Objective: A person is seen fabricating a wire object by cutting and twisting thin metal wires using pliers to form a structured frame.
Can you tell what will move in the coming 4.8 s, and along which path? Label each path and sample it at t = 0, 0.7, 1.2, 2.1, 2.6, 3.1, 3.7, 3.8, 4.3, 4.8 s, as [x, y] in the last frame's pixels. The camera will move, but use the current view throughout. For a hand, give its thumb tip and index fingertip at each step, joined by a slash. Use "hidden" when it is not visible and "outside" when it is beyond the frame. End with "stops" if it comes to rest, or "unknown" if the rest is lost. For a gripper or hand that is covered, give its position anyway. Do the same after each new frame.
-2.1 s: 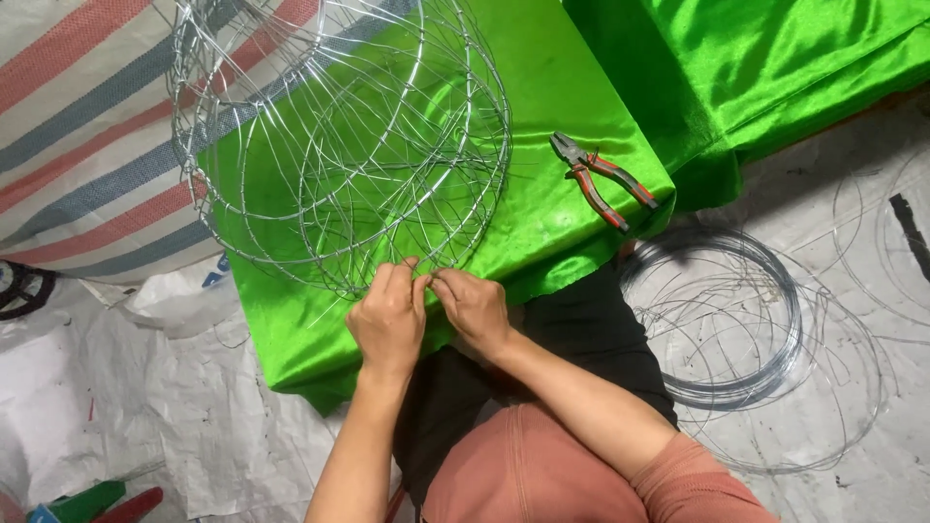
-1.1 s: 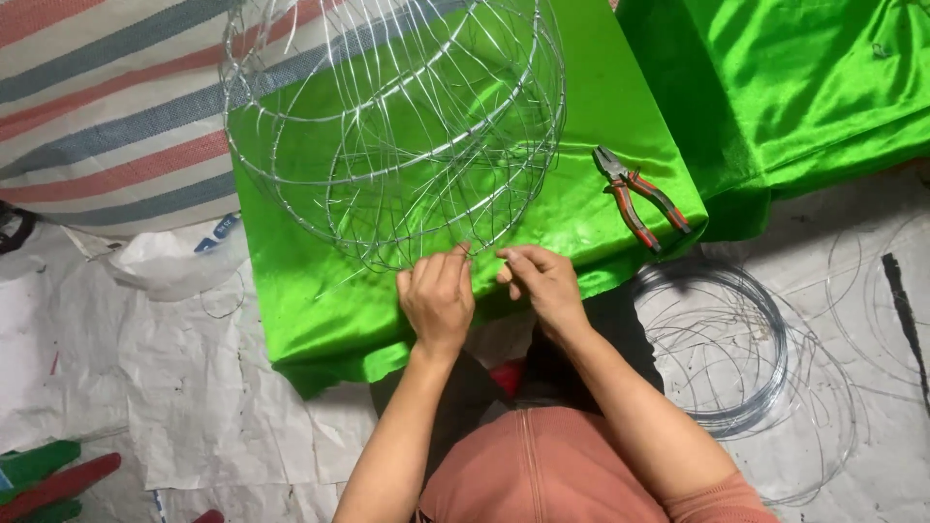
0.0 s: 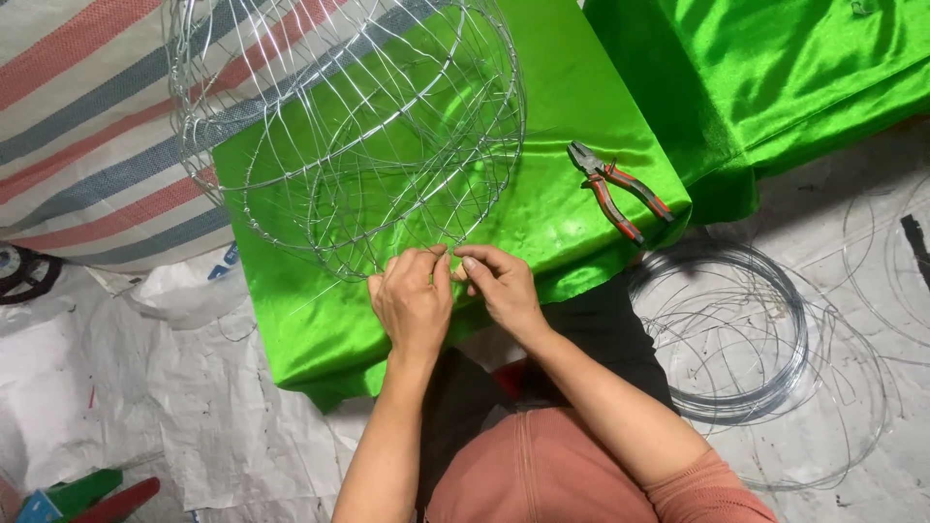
silver wire cage frame: [349, 109] [350, 111] [344, 111] [357, 122] [368, 122] [366, 130] [377, 131] [375, 128] [379, 139] [371, 139]
left hand: [446, 256]/[445, 260] [435, 273]/[442, 283] [441, 255]/[438, 252] [451, 268]/[448, 278] [467, 273]/[462, 284] [414, 316]/[411, 290] [460, 322]/[433, 282] [460, 320]/[430, 282] [463, 316]/[434, 284] [470, 322]/[422, 282]
right hand: [463, 260]/[452, 251] [423, 246]/[425, 243] [455, 234]/[450, 220] [459, 266]/[447, 262] [466, 259]/[452, 252] [472, 256]/[458, 255] [473, 257]/[463, 262] [471, 257]/[462, 261] [500, 270]/[492, 261] [494, 254]/[487, 238]

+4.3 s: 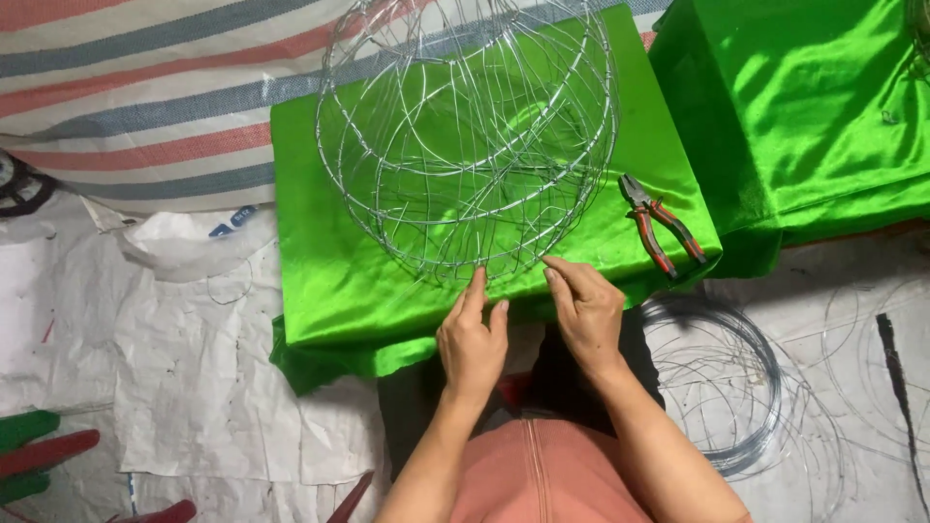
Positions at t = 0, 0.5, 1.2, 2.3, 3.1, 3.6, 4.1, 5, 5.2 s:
left hand: [501, 306]/[482, 269] [511, 311]/[476, 263] [518, 319]/[479, 270] [519, 299]/[471, 256] [500, 286]/[479, 241] [509, 321]/[480, 280] [530, 322]/[478, 266] [505, 312]/[504, 270] [491, 311]/[498, 289]
right hand: [549, 269]/[542, 259] [550, 252]/[547, 235] [552, 256]/[543, 258] [579, 193]/[560, 203] [552, 193]/[561, 202] [537, 280]/[532, 272] [535, 244]/[525, 251] [544, 240]/[531, 246] [547, 253]/[532, 251]

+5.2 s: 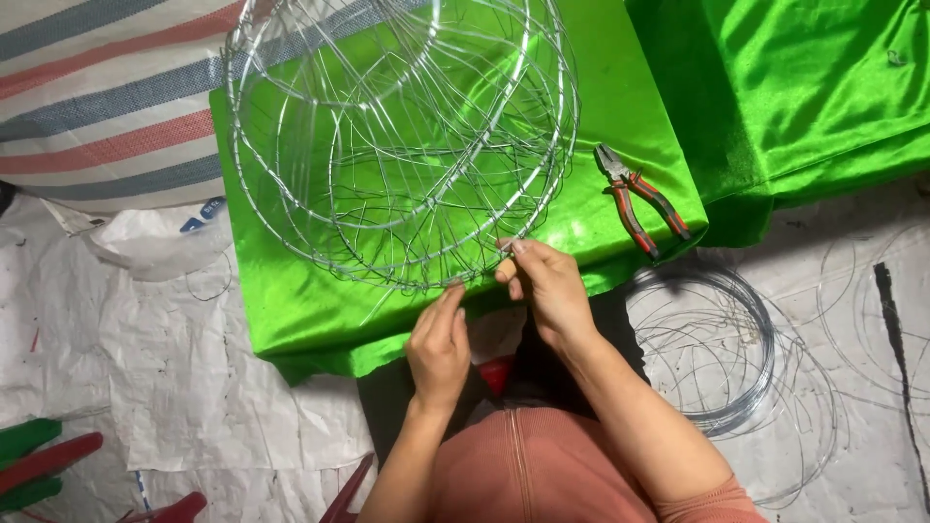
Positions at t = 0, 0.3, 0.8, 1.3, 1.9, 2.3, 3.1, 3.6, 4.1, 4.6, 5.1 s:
silver wire cage frame: [403, 119] [405, 121] [402, 111] [402, 110] [396, 100] [397, 102] [399, 100] [396, 97] stops
left hand: [458, 310]/[464, 286] [464, 316]/[456, 294] [459, 278]/[456, 280] [461, 262]/[460, 268] [464, 259]/[456, 266] [466, 258]/[456, 270] [463, 254]/[455, 263] [463, 264]/[455, 271] stops
right hand: [514, 243]/[499, 242] [517, 284]/[509, 275] [469, 287]/[495, 261] [471, 268]/[485, 257] [492, 271]/[489, 261] [477, 266]/[475, 260] [474, 252]/[467, 252] [480, 264]/[479, 256] [489, 260]/[487, 248] [491, 264]/[487, 253] [485, 260]/[478, 256]

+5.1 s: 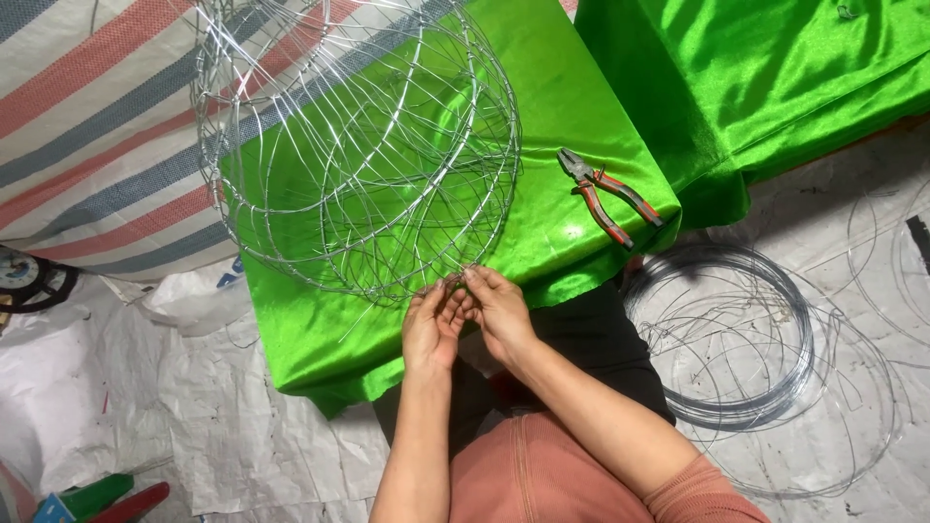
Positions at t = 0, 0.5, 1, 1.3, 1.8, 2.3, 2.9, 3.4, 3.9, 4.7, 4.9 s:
silver wire cage frame: [357, 134] [367, 145] [363, 151] [378, 143] [374, 141] [371, 144] [360, 156] [365, 154] [370, 151] [345, 158] [331, 168]
left hand: [444, 282]/[436, 290] [445, 290]/[436, 286] [413, 298]/[415, 274] [422, 297]/[424, 279] [429, 291]/[430, 286] [437, 292]/[435, 291] [469, 327]/[410, 293] [472, 325]/[415, 288] [484, 331]/[441, 279] [432, 321]/[420, 302] [391, 294]/[357, 273]
right hand: [467, 271]/[463, 269] [481, 288]/[486, 274] [469, 293]/[469, 283] [465, 290]/[464, 285] [473, 265]/[475, 267] [475, 259]/[478, 268] [482, 267]/[475, 265] [467, 263]/[468, 266] [472, 261]/[470, 266] [440, 280]/[429, 264] [429, 267]/[418, 252]

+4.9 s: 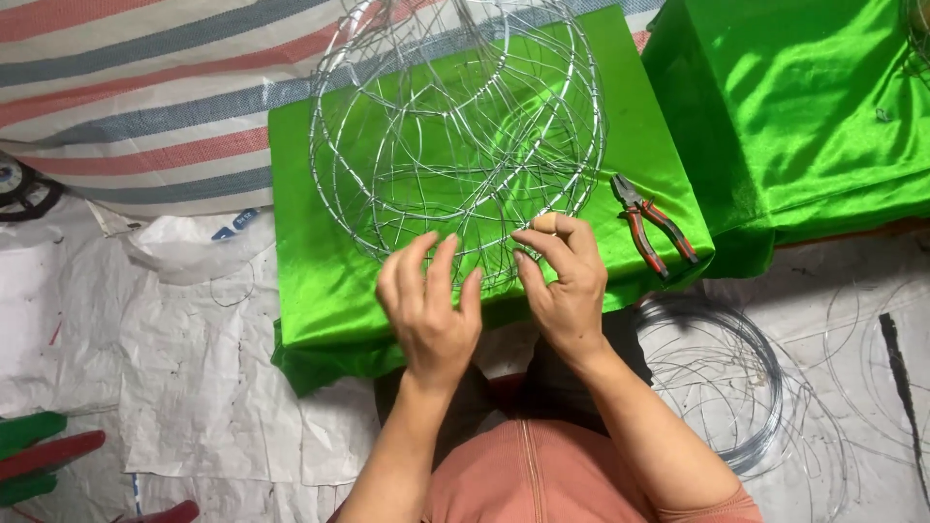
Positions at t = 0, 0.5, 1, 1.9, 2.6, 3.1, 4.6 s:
silver wire cage frame: [458, 134] [452, 133] [453, 127] [458, 88] [468, 90] [472, 97] [486, 90]
red and black pliers: [642, 215] [642, 215] [642, 215] [673, 237] [512, 285] [502, 294] [516, 290]
left hand: [479, 265]/[454, 238] [478, 239]/[462, 205] [468, 215]/[480, 184] [492, 186]/[474, 170] [499, 202]/[475, 175] [491, 215]/[470, 178] [508, 191]/[482, 175]
right hand: [519, 248]/[515, 231] [499, 270]/[502, 231] [559, 265]/[554, 238] [693, 250]/[677, 248] [523, 371]/[500, 329] [486, 361]/[481, 338] [514, 374]/[500, 336]

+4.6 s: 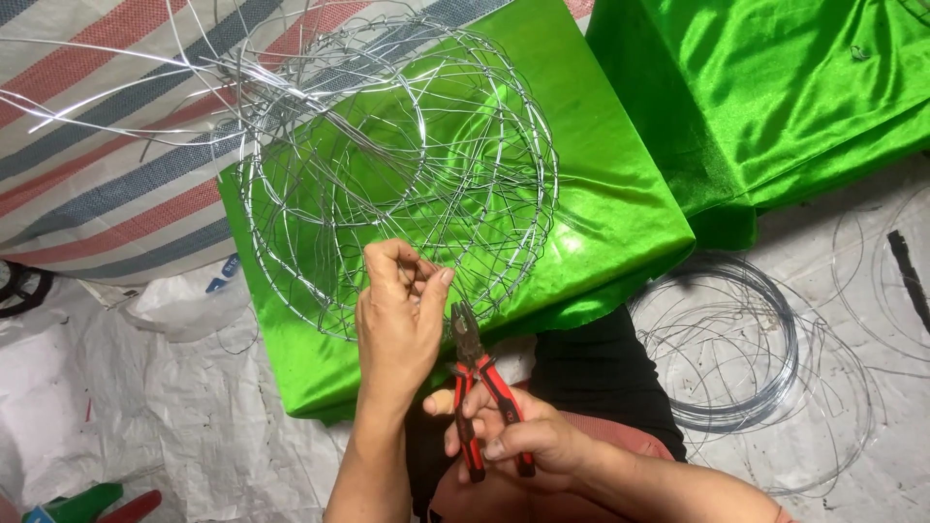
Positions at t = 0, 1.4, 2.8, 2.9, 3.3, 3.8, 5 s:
silver wire cage frame: [398, 174] [388, 175] [413, 174] [414, 173] [416, 178] [398, 183] [387, 193]
red and black pliers: [475, 369] [484, 359] [492, 363] [493, 359] [486, 354] [466, 351] [441, 364]
left hand: [446, 270]/[414, 264] [432, 273]/[413, 257] [432, 290]/[405, 259] [432, 292]/[405, 260] [451, 274]/[419, 259] [443, 278]/[422, 251] [424, 276]/[400, 244]
right hand: [489, 456]/[470, 416] [530, 409]/[486, 395] [512, 451]/[480, 410] [513, 448]/[479, 410] [468, 426]/[475, 412] [453, 398]/[450, 396] [423, 426]/[431, 405]

